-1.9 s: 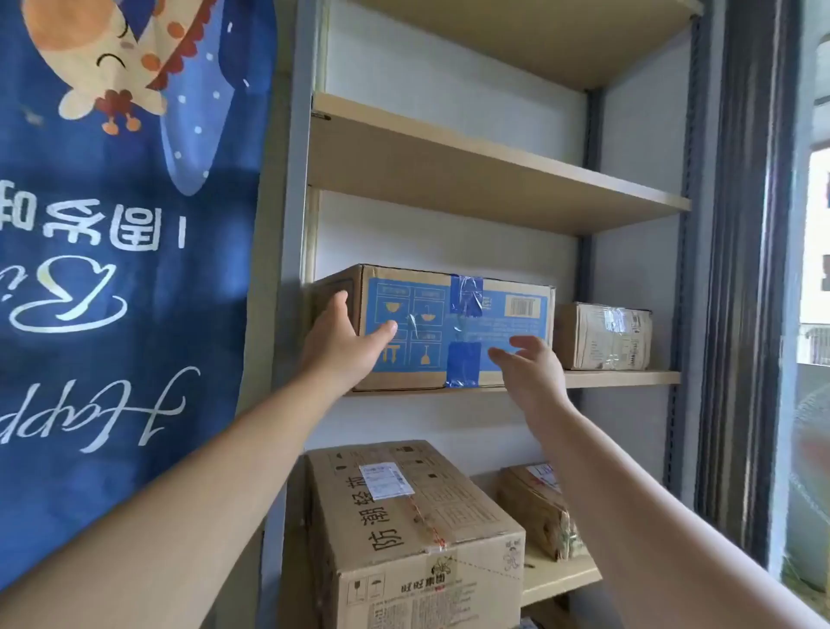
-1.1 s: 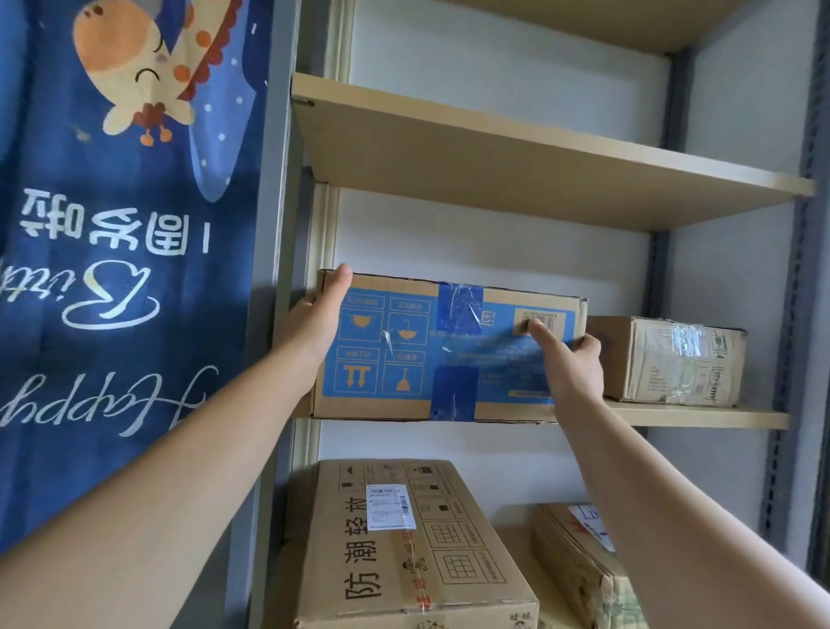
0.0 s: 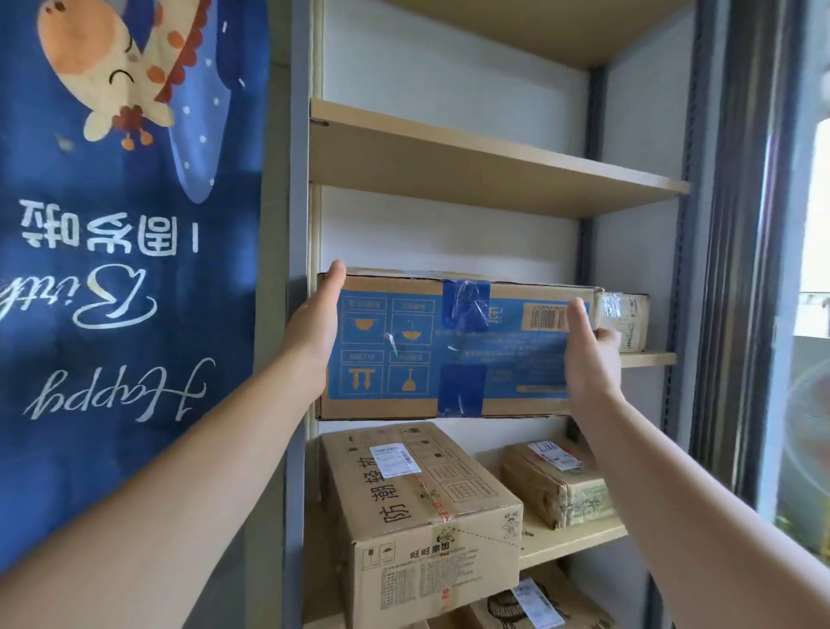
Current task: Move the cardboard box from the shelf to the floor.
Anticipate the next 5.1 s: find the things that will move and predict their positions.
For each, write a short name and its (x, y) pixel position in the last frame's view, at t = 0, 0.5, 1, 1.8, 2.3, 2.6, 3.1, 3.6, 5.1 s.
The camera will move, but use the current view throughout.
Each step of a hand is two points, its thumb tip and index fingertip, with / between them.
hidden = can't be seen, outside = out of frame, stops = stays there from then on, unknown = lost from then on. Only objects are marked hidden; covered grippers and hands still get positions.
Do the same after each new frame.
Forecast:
large cardboard box with blue tape: (456, 346) (461, 348) (464, 350) (468, 358) (487, 392) (442, 439) (197, 580) (19, 605) outside
left hand: (343, 259)/(361, 292) (349, 299)/(364, 329) (382, 353)/(382, 359) (412, 359)/(380, 370) (413, 419)/(383, 412) (321, 492)/(314, 474) outside outside outside
right hand: (579, 300)/(578, 328) (594, 333)/(571, 365) (568, 386)/(569, 394) (542, 396)/(543, 404) (590, 447)/(584, 444) (566, 502)/(568, 492) outside outside/(217, 627) outside

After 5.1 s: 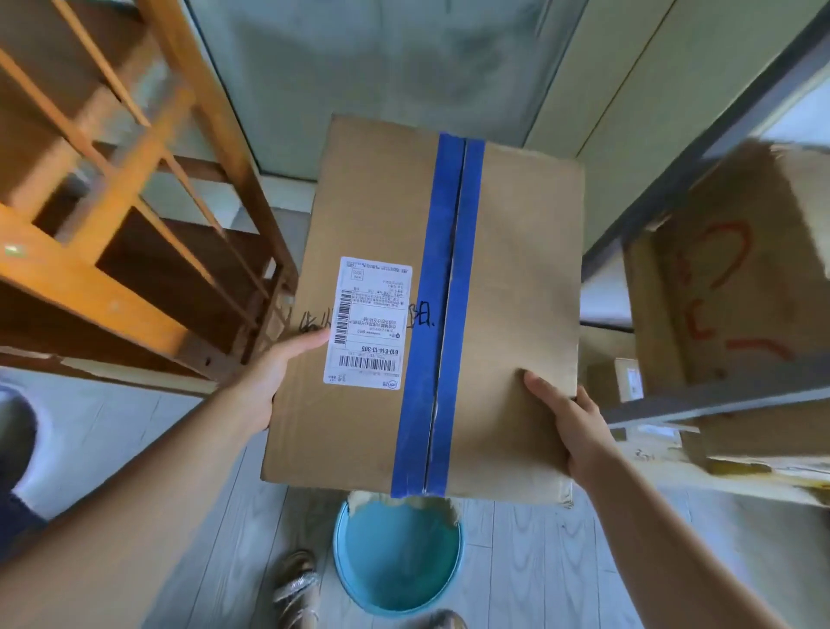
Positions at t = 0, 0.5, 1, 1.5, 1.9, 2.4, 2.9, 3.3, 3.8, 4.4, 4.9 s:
large cardboard box with blue tape: (434, 311) (412, 345) (406, 369) (405, 370) (408, 378) (408, 378) (408, 378) (408, 378) (408, 378) hidden hidden
left hand: (342, 328)/(340, 328) (357, 362)/(359, 363) (363, 375)/(356, 375) (358, 377)/(347, 380) (382, 364)/(372, 372) (463, 250)/(423, 262) unknown
right hand: (522, 376)/(535, 377) (467, 385)/(477, 384) (452, 402)/(460, 405) (454, 391)/(468, 394) (449, 366)/(467, 361) (532, 261)/(549, 264) unknown

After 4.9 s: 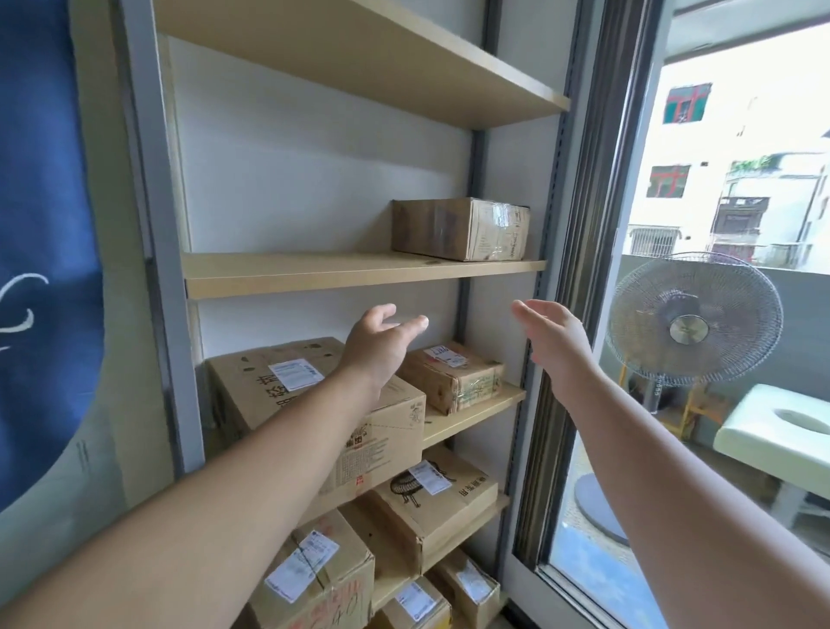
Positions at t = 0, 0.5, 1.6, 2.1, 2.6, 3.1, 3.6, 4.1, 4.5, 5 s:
small worn cardboard box with clear tape: (460, 230) (460, 230) (470, 237) (470, 238) (485, 243) (499, 242) (504, 233) (510, 228) (505, 224) (437, 227)
left hand: (423, 311)/(397, 299) (437, 240)/(419, 233) (460, 196)/(460, 208) (470, 196)/(474, 210) (488, 197)/(489, 209) (503, 206)/(503, 214) (511, 205)/(509, 214) (531, 218)/(520, 222) (526, 221)/(514, 221) (476, 230)/(474, 232)
right hand: (513, 299)/(522, 296) (488, 243)/(495, 245) (524, 208)/(529, 213) (522, 196)/(514, 212) (542, 197)/(528, 216) (553, 205)/(546, 217) (561, 231)/(555, 231) (557, 226)/(553, 237) (563, 234)/(558, 230) (511, 241)/(506, 232)

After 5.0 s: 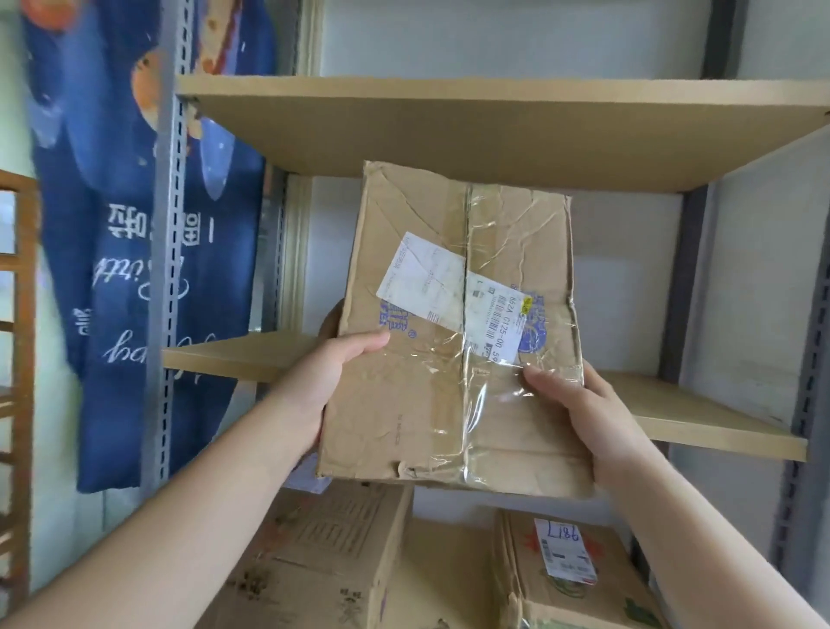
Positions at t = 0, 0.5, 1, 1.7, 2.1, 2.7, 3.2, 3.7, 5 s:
small worn cardboard box with clear tape: (460, 331) (185, 343) outside outside outside (36, 498) (81, 495) outside outside
left hand: (393, 339)/(401, 343) (52, 370)/(62, 373) outside outside outside outside (4, 486)/(18, 476) outside outside
right hand: (521, 370)/(524, 352) (245, 380)/(254, 358) outside/(26, 409) outside/(23, 472) (1, 502)/(27, 478) (8, 511)/(29, 495) (64, 500)/(80, 489) outside outside

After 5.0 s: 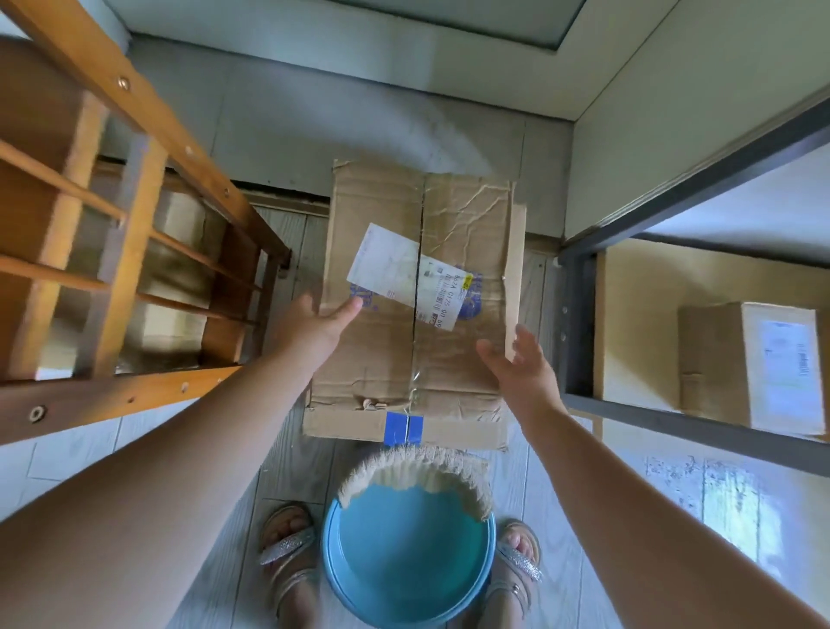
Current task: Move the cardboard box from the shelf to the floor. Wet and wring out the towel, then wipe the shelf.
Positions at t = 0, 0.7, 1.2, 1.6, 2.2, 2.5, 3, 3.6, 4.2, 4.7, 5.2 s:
beige towel: (418, 472) (418, 472) (418, 472) (417, 461) (422, 525) (406, 519) (405, 513) (401, 523) (410, 514) (405, 508) (413, 538)
left hand: (360, 287)/(322, 292) outside/(398, 616) (361, 477)/(352, 497) (373, 443)/(365, 447) (404, 503)/(395, 506) (387, 498)/(380, 469) (389, 515)/(382, 478) (406, 481)/(420, 496) (417, 481)/(406, 483) (386, 499)/(378, 477) (414, 549)/(413, 538)
right hand: (476, 335)/(511, 317) outside/(516, 600) (490, 501)/(494, 509) (484, 455)/(487, 463) (466, 510)/(463, 513) (436, 520)/(443, 487) (437, 522)/(434, 485) (389, 556)/(395, 539) (433, 507)/(443, 504) (439, 535)/(432, 500) (413, 540)/(420, 484)

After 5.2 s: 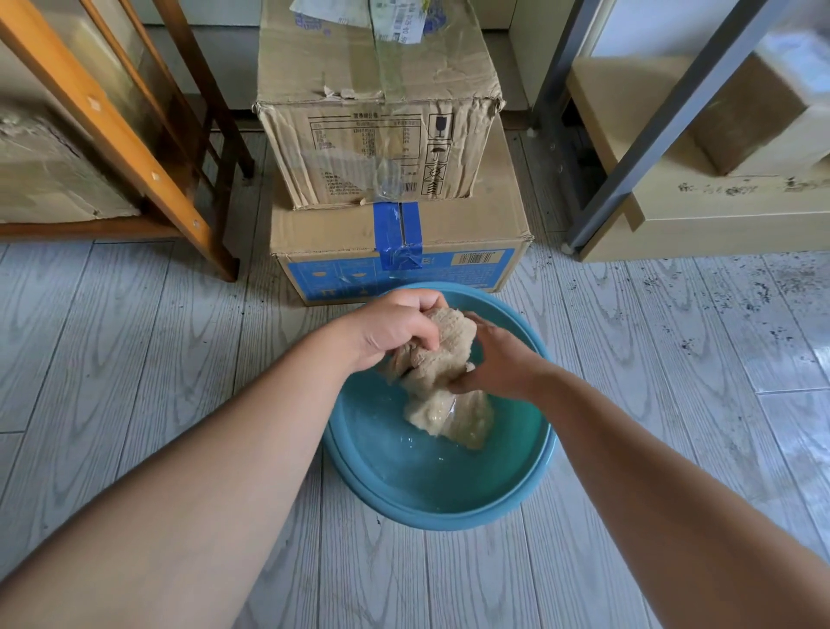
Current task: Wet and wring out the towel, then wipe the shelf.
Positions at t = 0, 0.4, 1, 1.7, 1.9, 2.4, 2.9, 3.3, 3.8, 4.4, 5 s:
beige towel: (441, 370) (433, 351) (444, 357) (466, 341) (461, 360) (452, 359) (458, 363) (466, 356) (464, 343) (466, 353) (455, 333)
left hand: (441, 351)/(435, 327) (438, 300)/(430, 288) (420, 350)/(443, 307) (488, 379)/(483, 360) (473, 402)/(462, 389) (465, 407)/(454, 397) (450, 407)/(454, 399) (465, 398)/(462, 396) (479, 388)/(481, 376) (464, 363)/(458, 383) (474, 377)/(456, 365)
right hand: (444, 391)/(438, 327) (434, 414)/(439, 385) (454, 373)/(467, 353) (462, 289)/(486, 304) (464, 308)/(494, 336) (441, 306)/(451, 280) (431, 315)/(458, 305) (437, 307)/(466, 301) (452, 286)/(463, 266) (460, 276)/(484, 305) (434, 276)/(455, 284)

